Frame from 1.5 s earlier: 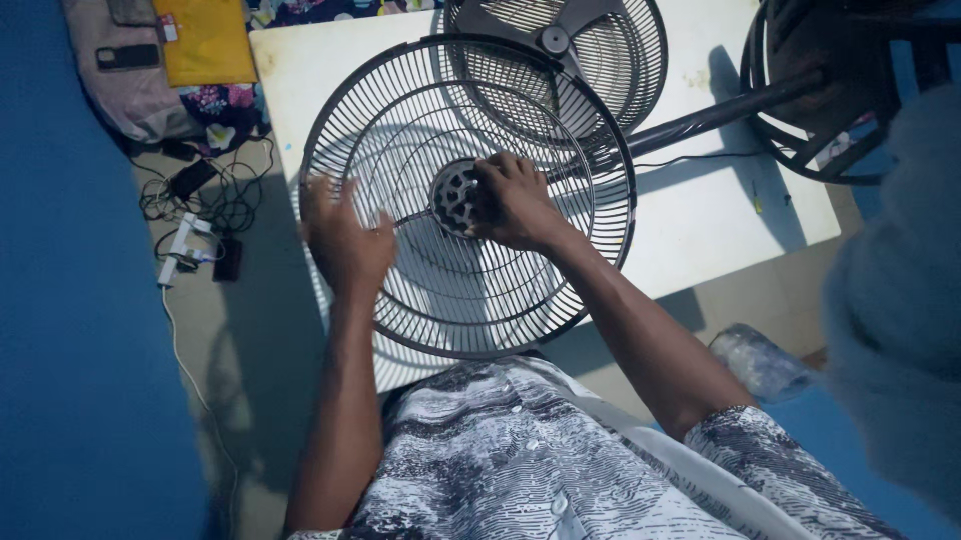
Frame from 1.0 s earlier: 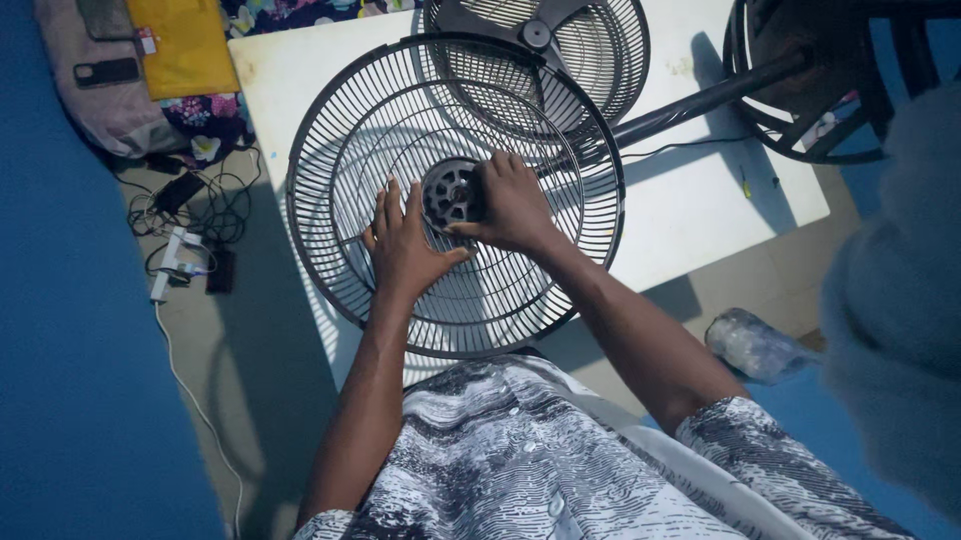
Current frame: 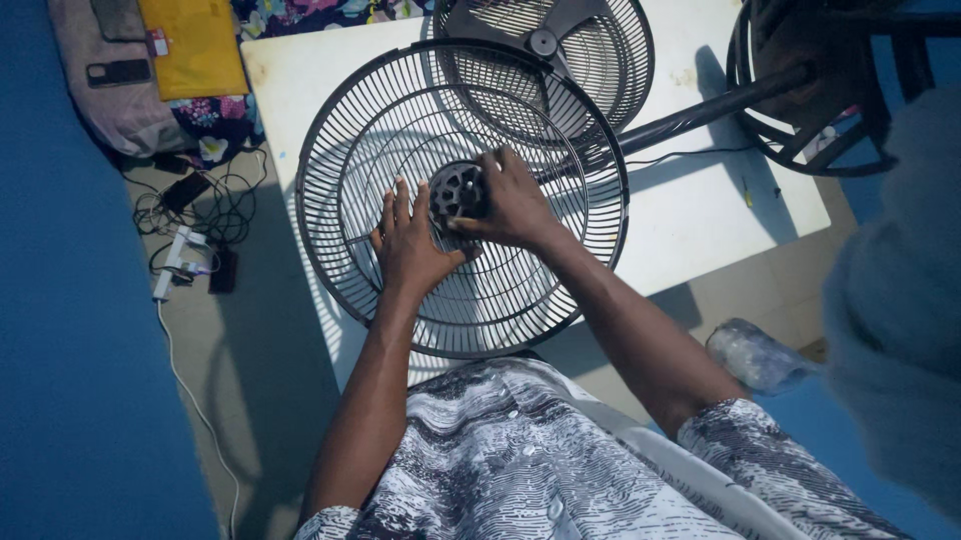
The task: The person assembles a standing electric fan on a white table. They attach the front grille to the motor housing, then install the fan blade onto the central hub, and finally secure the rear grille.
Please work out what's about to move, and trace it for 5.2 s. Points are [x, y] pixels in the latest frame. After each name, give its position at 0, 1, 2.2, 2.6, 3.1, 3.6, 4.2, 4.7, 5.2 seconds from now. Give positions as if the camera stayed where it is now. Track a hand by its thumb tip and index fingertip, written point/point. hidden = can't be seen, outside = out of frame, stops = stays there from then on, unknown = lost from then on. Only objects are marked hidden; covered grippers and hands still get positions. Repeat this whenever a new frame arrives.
right hand: [454, 230]/[478, 155] [470, 238]/[458, 168] [442, 226]/[494, 174] [469, 235]/[459, 167] [446, 227]/[498, 179] [474, 239]/[476, 169] [455, 230]/[499, 166] [472, 238]/[473, 169] [456, 230]/[487, 160]

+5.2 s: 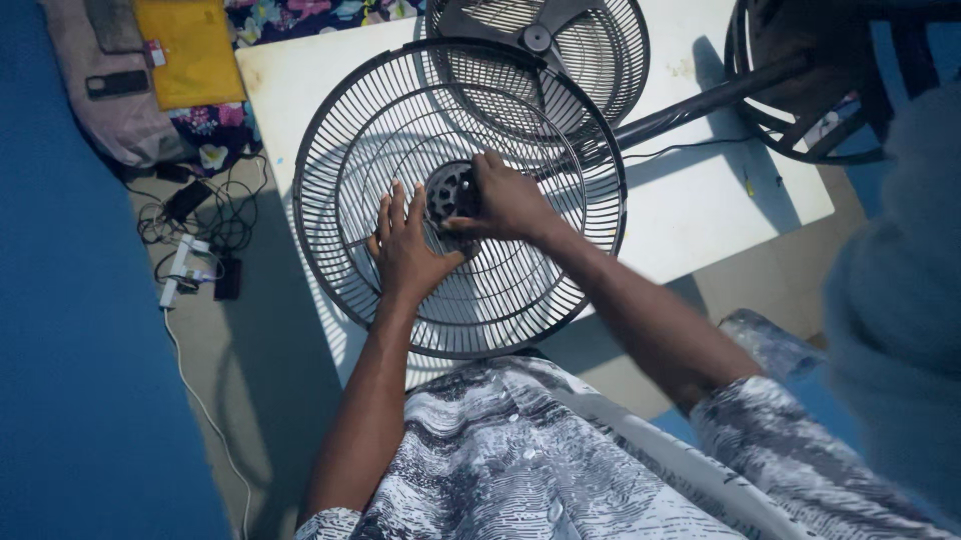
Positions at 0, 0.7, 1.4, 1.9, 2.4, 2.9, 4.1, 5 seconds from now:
large black rear fan grille: [459, 198] [460, 196] [459, 196] [451, 198] [442, 203] [445, 204] [444, 188] [440, 189]
left hand: [470, 255]/[417, 186] [476, 258]/[417, 184] [470, 255]/[418, 184] [470, 243]/[413, 188] [476, 208]/[420, 185] [481, 213]/[423, 180] [479, 203]/[426, 163] [480, 210]/[436, 159]
right hand: [449, 230]/[478, 158] [471, 237]/[461, 157] [439, 226]/[488, 165] [472, 242]/[497, 173] [472, 260]/[495, 174] [471, 260]/[499, 176] [476, 242]/[493, 159] [477, 241]/[492, 157]

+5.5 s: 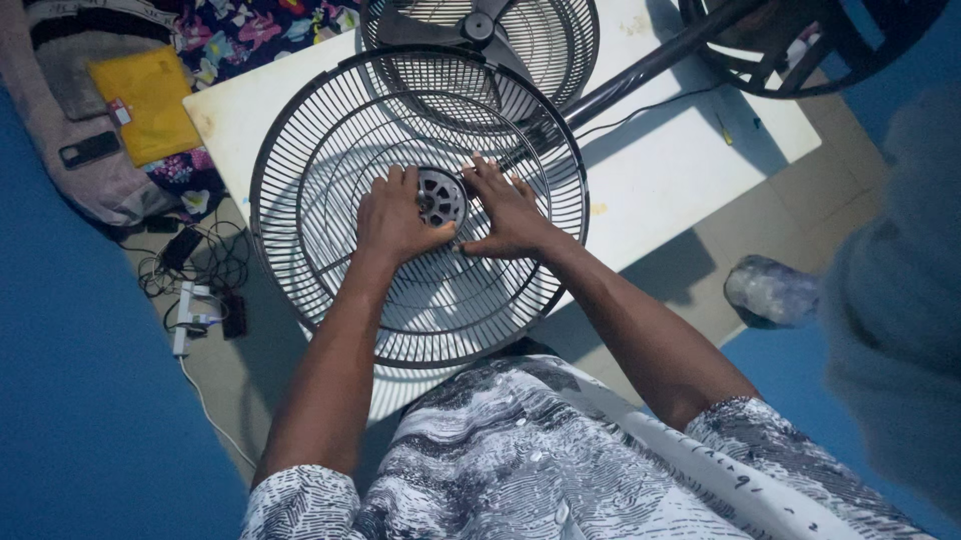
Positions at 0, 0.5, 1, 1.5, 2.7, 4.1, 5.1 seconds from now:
black round fan lock nut: [432, 199] [435, 195] [437, 194] [438, 194] [439, 205] [439, 205] [412, 180]
large black rear fan grille: [420, 206] [424, 200] [425, 201] [423, 199] [436, 205] [441, 205] [400, 182]
left hand: [450, 230]/[413, 178] [460, 219]/[403, 172] [465, 220]/[413, 169] [454, 231]/[422, 167] [313, 270]/[279, 272] [361, 253]/[329, 237] [441, 201]/[381, 164]
right hand: [468, 255]/[468, 169] [469, 248]/[470, 158] [471, 248]/[471, 159] [470, 246]/[471, 159] [565, 139]/[587, 116] [542, 158]/[549, 136] [434, 245]/[450, 157]

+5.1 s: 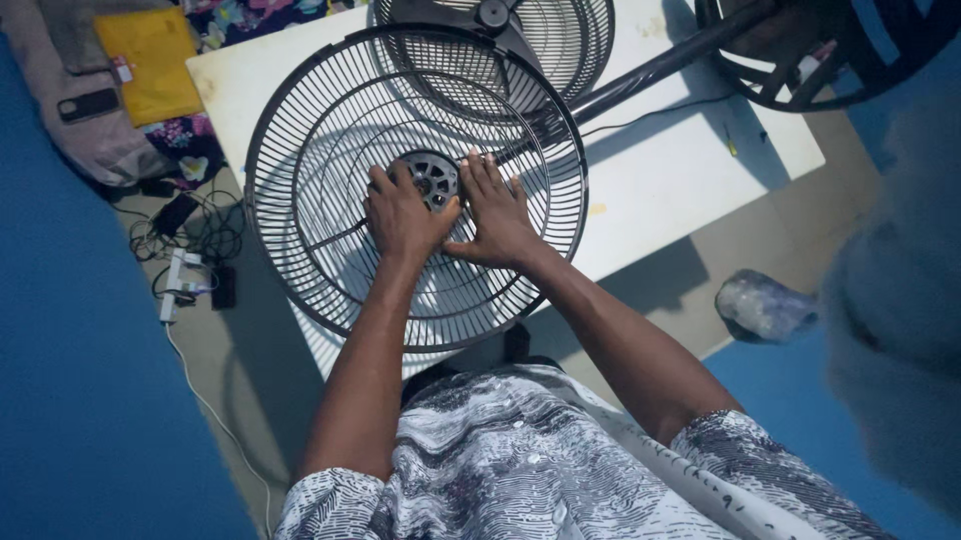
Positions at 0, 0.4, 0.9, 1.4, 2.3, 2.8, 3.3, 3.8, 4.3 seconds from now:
black round fan lock nut: [425, 183] [425, 184] [430, 185] [422, 204] [397, 209] stops
large black rear fan grille: [417, 187] [415, 189] [421, 188] [428, 205] [448, 229] [448, 229] [448, 229] [415, 189] [401, 184]
black fan stand with round base: [661, 67] [661, 67] [661, 67] [661, 67] [661, 67] [661, 67] [661, 67] [665, 92] [655, 93]
left hand: [454, 207]/[395, 166] [453, 211]/[400, 166] [453, 212]/[410, 165] [447, 210]/[391, 178] [504, 217]/[484, 184] [533, 198]/[513, 168] [611, 190]/[596, 175] [544, 140]/[528, 162] [525, 143]/[528, 149]
right hand: [446, 251]/[466, 162] [448, 244]/[463, 153] [450, 239]/[462, 149] [486, 235]/[490, 181] [600, 197]/[606, 172] [646, 160]/[645, 142] [658, 122]/[653, 104] [622, 117]/[624, 62] [614, 131]/[618, 107]

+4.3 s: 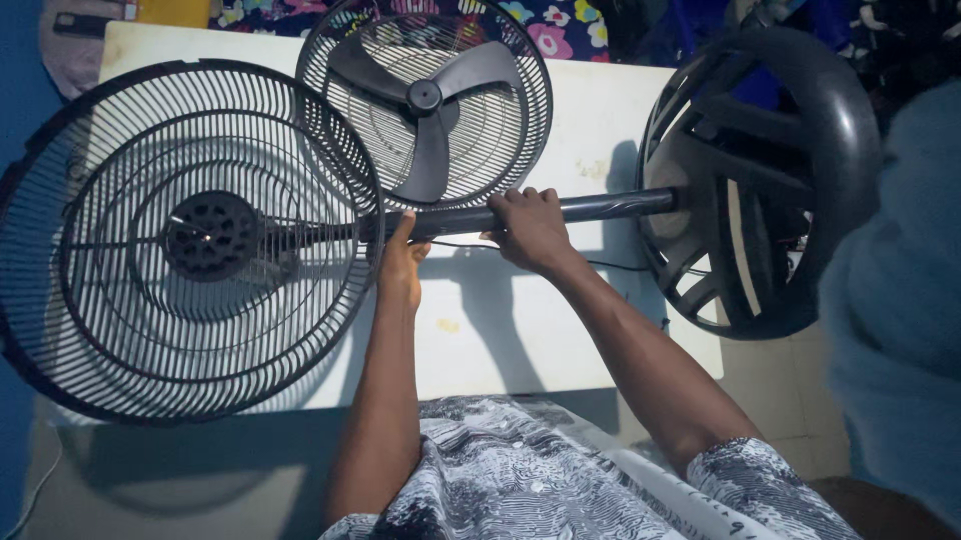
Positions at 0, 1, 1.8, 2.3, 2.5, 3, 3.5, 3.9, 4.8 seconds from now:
large black rear fan grille: [191, 241] [182, 228] [270, 261] stops
black fan stand with round base: [526, 213] [522, 219] [524, 224] [485, 245] stops
grey three-blade fan propeller: [423, 96] [423, 96] [423, 96] [423, 96] [423, 96] [423, 96] [423, 96] [423, 96] [475, 122]
left hand: [410, 218]/[418, 223] [400, 220]/[399, 229] [401, 243]/[354, 244] [391, 254]/[338, 244] [385, 266]/[332, 245] [381, 281]/[333, 236] [360, 285]/[329, 245] [393, 275]/[369, 239] [453, 238]/[419, 208]
right hand: [484, 236]/[494, 214] [480, 240]/[490, 211] [493, 229]/[508, 181] [487, 234]/[508, 188] [485, 247]/[508, 205] [467, 274]/[490, 238] [471, 283]/[493, 252] [510, 275]/[528, 249] [496, 155]/[507, 148]

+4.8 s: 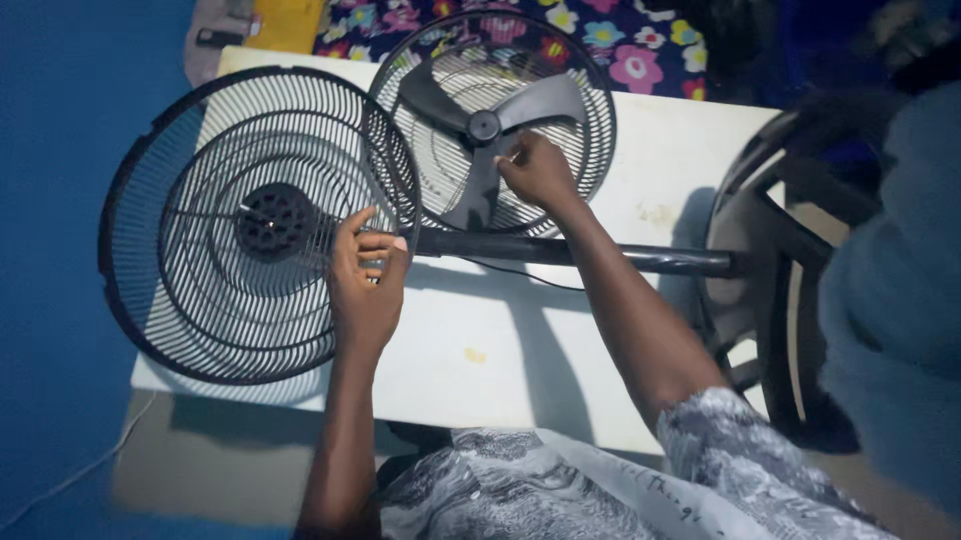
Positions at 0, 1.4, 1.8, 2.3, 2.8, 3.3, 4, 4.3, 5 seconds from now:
grey three-blade fan propeller: [482, 126] [527, 83] [507, 178] [432, 223] [348, 253] [288, 305] [182, 283] [154, 287] [140, 232]
left hand: [402, 244]/[373, 210] [415, 226]/[402, 187] [404, 231]/[403, 197] [404, 244]/[406, 217] [386, 220]/[395, 230] [342, 258]/[354, 263] [276, 241]/[311, 239] [229, 240]/[291, 231] [129, 234]/[205, 221]
right hand: [498, 162]/[515, 155] [548, 148]/[547, 152] [561, 238]/[553, 242] [531, 269]/[524, 267] [459, 297]/[452, 288] [418, 309]/[415, 295] [306, 348]/[315, 300] [287, 355]/[307, 307] [316, 316]/[321, 287]

